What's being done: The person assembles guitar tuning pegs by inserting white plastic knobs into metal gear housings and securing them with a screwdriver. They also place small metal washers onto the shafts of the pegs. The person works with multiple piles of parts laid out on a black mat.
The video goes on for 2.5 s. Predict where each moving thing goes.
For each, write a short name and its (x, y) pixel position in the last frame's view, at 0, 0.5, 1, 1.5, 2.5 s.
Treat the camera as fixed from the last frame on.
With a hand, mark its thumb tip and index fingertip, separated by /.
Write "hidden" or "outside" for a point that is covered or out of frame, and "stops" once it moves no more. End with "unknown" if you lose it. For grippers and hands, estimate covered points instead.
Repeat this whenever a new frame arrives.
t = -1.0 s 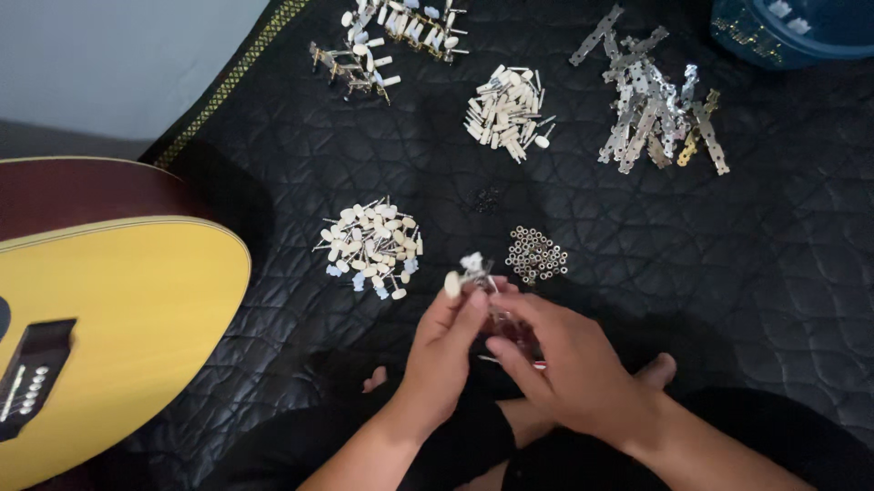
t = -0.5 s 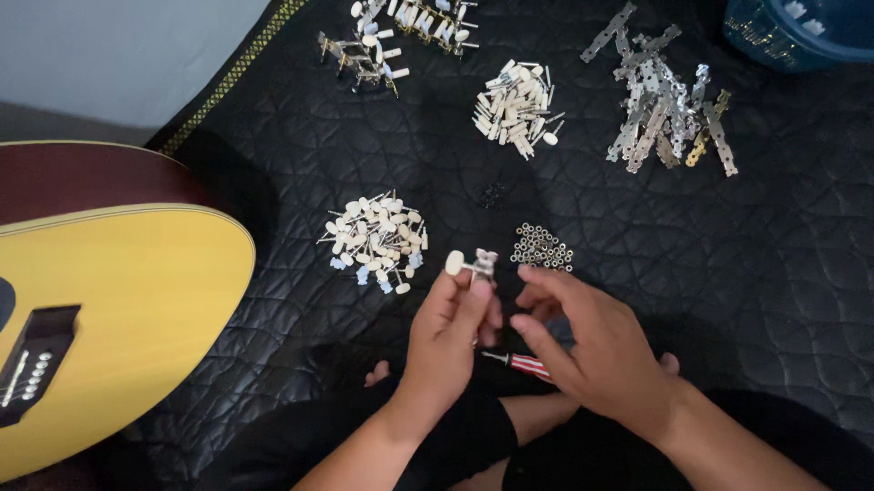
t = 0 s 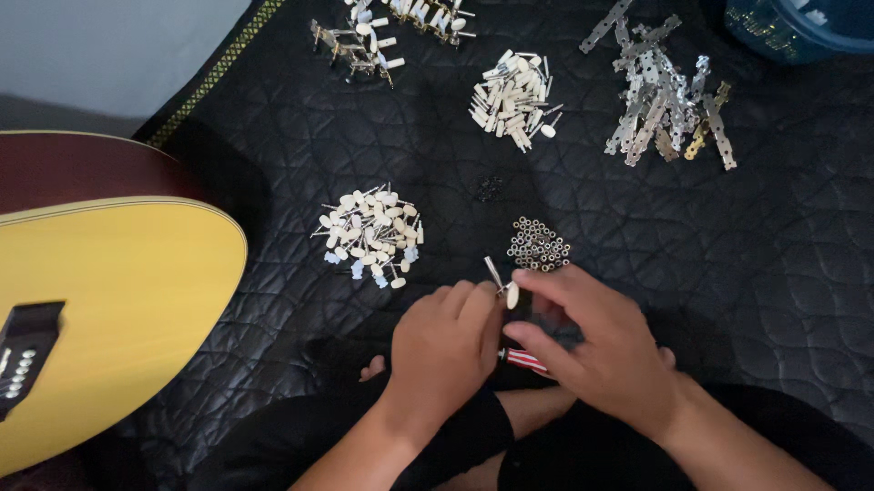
metal tuning machine assembly: (497, 291) (498, 286) (496, 284) (485, 276) (546, 373)
white tuning knob with metal shaft: (511, 295) (515, 291) (514, 292) (513, 294) (490, 281)
left hand: (495, 301)/(491, 306) (489, 301)/(486, 293) (485, 297)/(481, 316) (482, 288)/(473, 296) (541, 385)/(536, 379)
right hand: (512, 333)/(514, 278) (515, 309)/(512, 281) (521, 322)/(498, 296) (534, 312)/(518, 299) (498, 281)/(492, 274)

